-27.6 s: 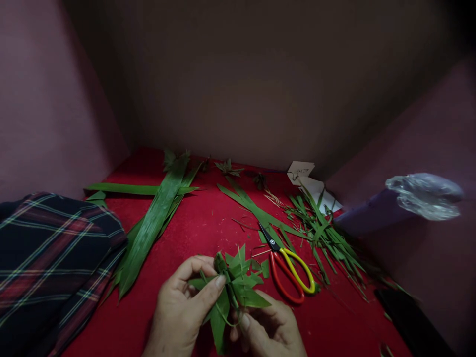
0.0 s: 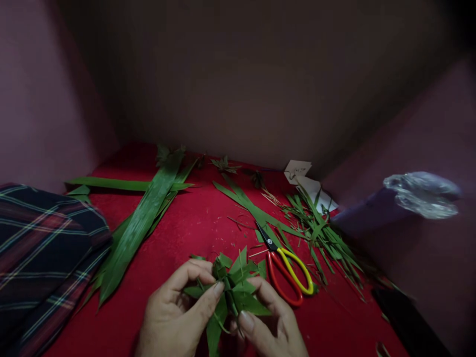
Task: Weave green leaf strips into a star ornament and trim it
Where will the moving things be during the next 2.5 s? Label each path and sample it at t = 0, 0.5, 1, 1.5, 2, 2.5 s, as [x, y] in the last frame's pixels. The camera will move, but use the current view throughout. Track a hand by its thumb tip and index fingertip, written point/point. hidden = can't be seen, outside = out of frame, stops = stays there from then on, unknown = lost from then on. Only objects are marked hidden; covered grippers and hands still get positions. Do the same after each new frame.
left hand: [223, 283]/[213, 288] [226, 276]/[218, 266] [232, 281]/[224, 274] [238, 289]/[226, 272] [225, 269]/[224, 264] [225, 271]/[224, 268]
right hand: [241, 313]/[240, 291] [244, 300]/[238, 289] [234, 309]/[236, 300] [235, 305]/[236, 296] [240, 301]/[240, 292] [246, 295]/[247, 293]

